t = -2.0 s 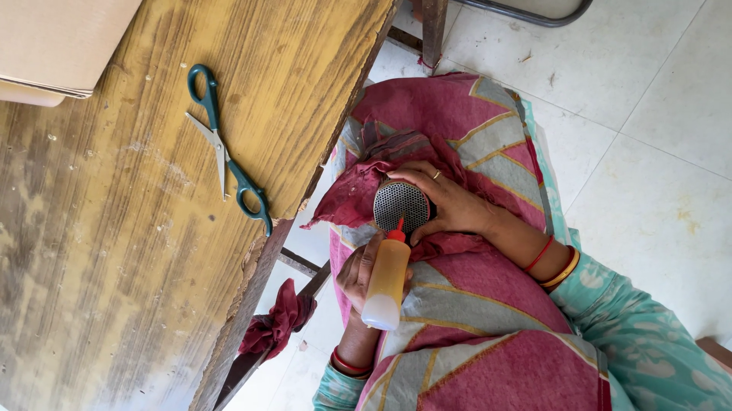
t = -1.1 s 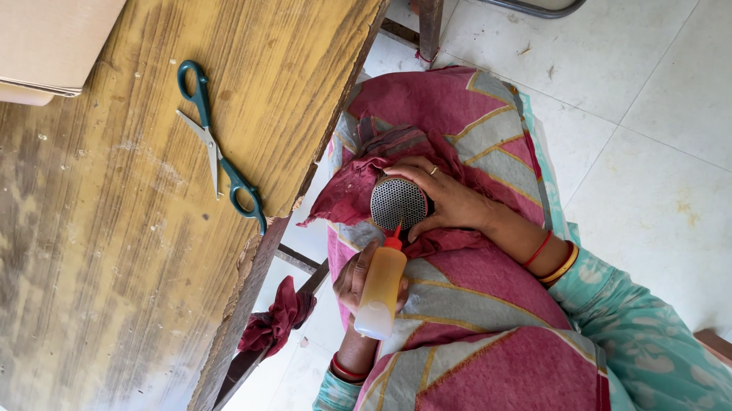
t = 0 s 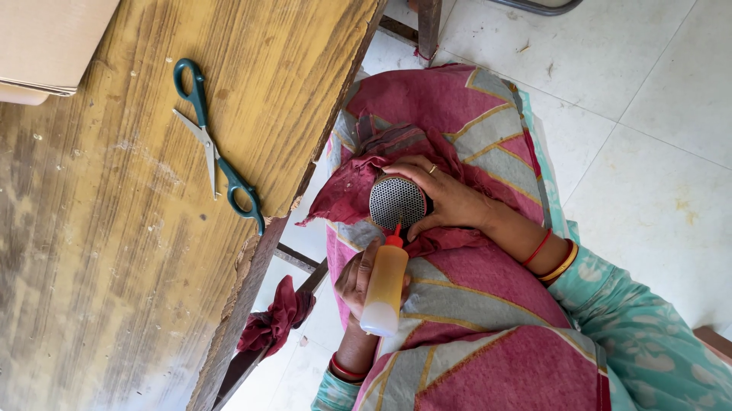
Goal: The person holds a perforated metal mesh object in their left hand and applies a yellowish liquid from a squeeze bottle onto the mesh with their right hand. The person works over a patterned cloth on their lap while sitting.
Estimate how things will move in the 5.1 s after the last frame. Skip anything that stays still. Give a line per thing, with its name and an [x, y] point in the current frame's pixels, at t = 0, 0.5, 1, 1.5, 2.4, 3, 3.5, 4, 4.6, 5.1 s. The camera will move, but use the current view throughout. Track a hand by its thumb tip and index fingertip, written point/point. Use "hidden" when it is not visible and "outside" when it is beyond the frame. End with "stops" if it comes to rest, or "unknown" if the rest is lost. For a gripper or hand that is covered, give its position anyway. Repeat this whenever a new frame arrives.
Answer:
round perforated metal mesh holder with bristles: [398, 203] [398, 203] [398, 202] [397, 201] [396, 200] [393, 188] [160, 117] [117, 178] stops
squeeze bottle of yellow liquid with red nozzle: [384, 287] [383, 287] [383, 290] [381, 294] [382, 296] [333, 282] [310, 260] [320, 234] [332, 236] [318, 261]
crumpled dark pink rag: [359, 185] [359, 185] [359, 185] [359, 185] [359, 185] [359, 185] [359, 185] [359, 185] [369, 202] [378, 196]
left hand: [410, 271]/[375, 244] [411, 274]/[374, 243] [410, 276]/[374, 244] [410, 280]/[376, 247] [408, 281]/[373, 248] [347, 284]/[344, 241] [301, 264]/[340, 241] [314, 234]/[351, 218] [328, 237]/[340, 215] [306, 260]/[337, 242]
right hand: [408, 243]/[386, 168] [408, 243]/[386, 167] [409, 243]/[386, 166] [409, 242]/[387, 165] [409, 242]/[387, 165] [409, 238]/[398, 134] [224, 169]/outside [431, 203]/[434, 192] [400, 213]/[404, 207] [377, 218]/[376, 170]

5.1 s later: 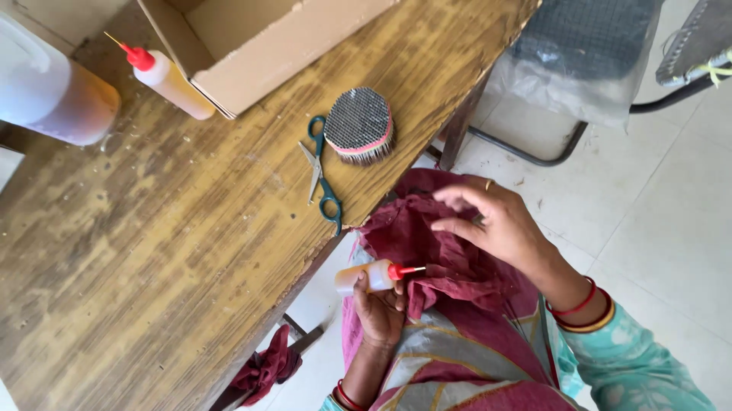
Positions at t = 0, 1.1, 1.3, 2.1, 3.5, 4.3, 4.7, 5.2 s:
round perforated metal mesh holder with bristles: [359, 123] [499, 252] [501, 258] stops
squeeze bottle of yellow liquid with red nozzle: [368, 277] [377, 294] [417, 302] [444, 311] [452, 312] stops
left hand: [359, 273]/[386, 265] [395, 296]/[391, 273] [450, 295]/[426, 258] [473, 303]/[447, 264] [481, 307]/[459, 272] [477, 310]/[458, 277] [479, 312]/[463, 283] [479, 310]/[462, 283]
right hand: [436, 228]/[439, 195] [454, 279]/[501, 217] [460, 288]/[500, 232] [454, 295]/[501, 244] stops

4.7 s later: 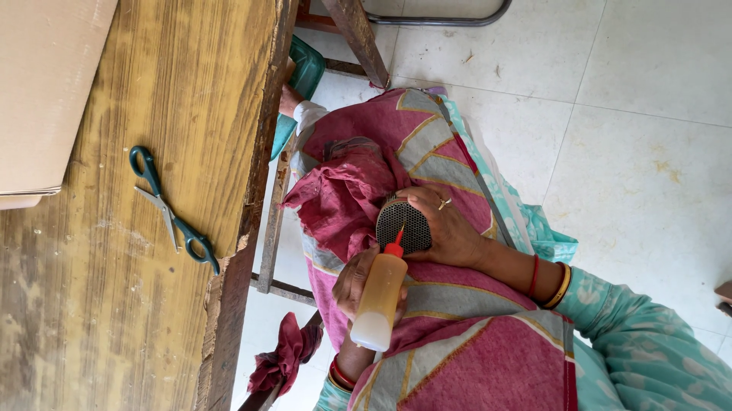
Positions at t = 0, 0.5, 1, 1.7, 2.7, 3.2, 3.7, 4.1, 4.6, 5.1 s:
right hand: [399, 260]/[410, 200] [401, 257]/[409, 198] [400, 256]/[408, 195] [401, 254]/[410, 195] [401, 250]/[412, 190] [400, 249]/[413, 188] stops

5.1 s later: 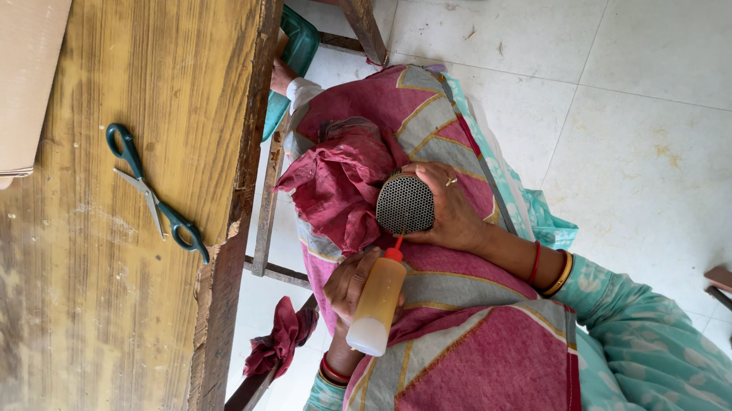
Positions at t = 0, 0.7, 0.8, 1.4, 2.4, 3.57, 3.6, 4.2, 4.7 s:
squeeze bottle of yellow liquid with red nozzle: [376, 303] [377, 304] [377, 303] [382, 287] [384, 287] [385, 284] [385, 283] [387, 285] [393, 281]
left hand: [408, 288]/[375, 255] [408, 289]/[372, 256] [408, 287]/[373, 254] [412, 272]/[376, 235] [415, 272]/[389, 243] [411, 266]/[377, 237] [411, 265]/[375, 236] [415, 270]/[386, 242] [422, 264]/[387, 230]

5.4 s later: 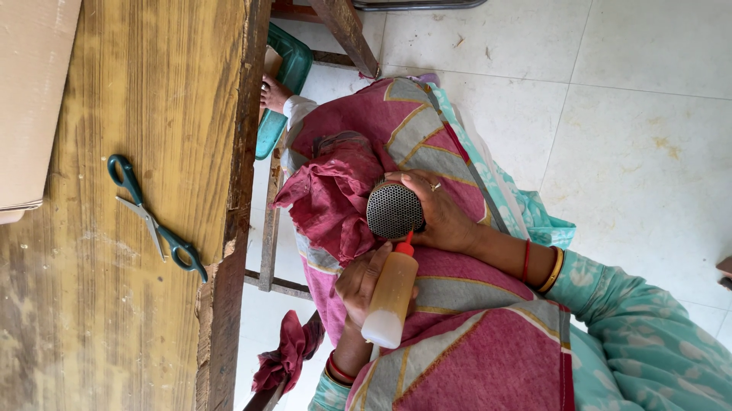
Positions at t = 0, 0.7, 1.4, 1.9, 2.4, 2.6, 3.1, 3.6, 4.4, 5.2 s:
squeeze bottle of yellow liquid with red nozzle: [390, 297] [361, 281] [370, 271] [369, 271] [371, 271] [371, 275] [373, 276] [371, 277] stops
left hand: [421, 279]/[385, 244] [388, 265]/[352, 231] [390, 252]/[356, 222] [382, 252]/[354, 227] [397, 256]/[366, 229] [398, 257]/[368, 231] [397, 256]/[364, 229] [397, 255]/[363, 230] [398, 260]/[372, 238] [399, 264]/[373, 241]

